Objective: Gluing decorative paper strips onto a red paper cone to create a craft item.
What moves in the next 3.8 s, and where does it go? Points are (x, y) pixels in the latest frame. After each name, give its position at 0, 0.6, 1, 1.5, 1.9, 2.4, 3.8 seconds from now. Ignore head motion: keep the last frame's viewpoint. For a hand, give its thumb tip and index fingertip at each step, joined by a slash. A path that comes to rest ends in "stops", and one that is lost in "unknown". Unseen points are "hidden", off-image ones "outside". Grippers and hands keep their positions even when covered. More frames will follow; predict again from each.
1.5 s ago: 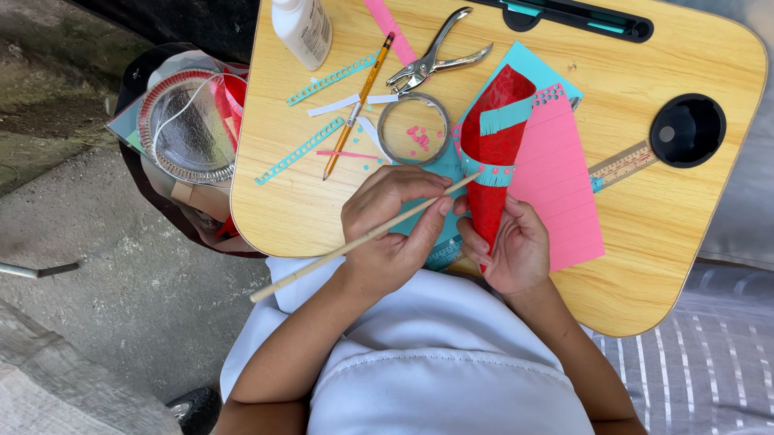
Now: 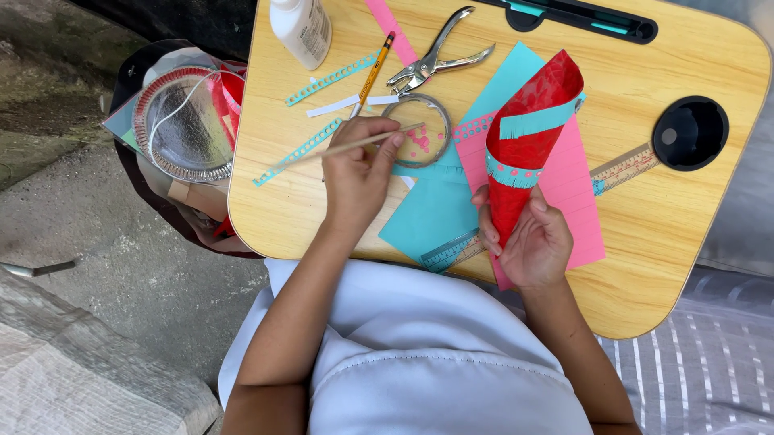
red paper cone with teal fringe: (522, 147) (492, 173) (493, 173) (492, 176) (490, 176) (491, 176) (564, 145)
long wooden stick: (348, 146) (364, 177) (360, 242) (369, 247) (378, 256) (382, 260) (302, 183)
left hand: (399, 131)/(397, 126) (414, 172)/(411, 163) (438, 200)/(439, 192) (443, 201)/(443, 193) (449, 204)/(450, 196) (450, 207)/(454, 200) (380, 160)/(379, 153)
right hand: (532, 206)/(499, 175) (502, 220)/(470, 205) (509, 220)/(474, 212) (510, 220)/(471, 217) (509, 220)/(467, 222) (510, 221)/(469, 222) (556, 204)/(539, 176)

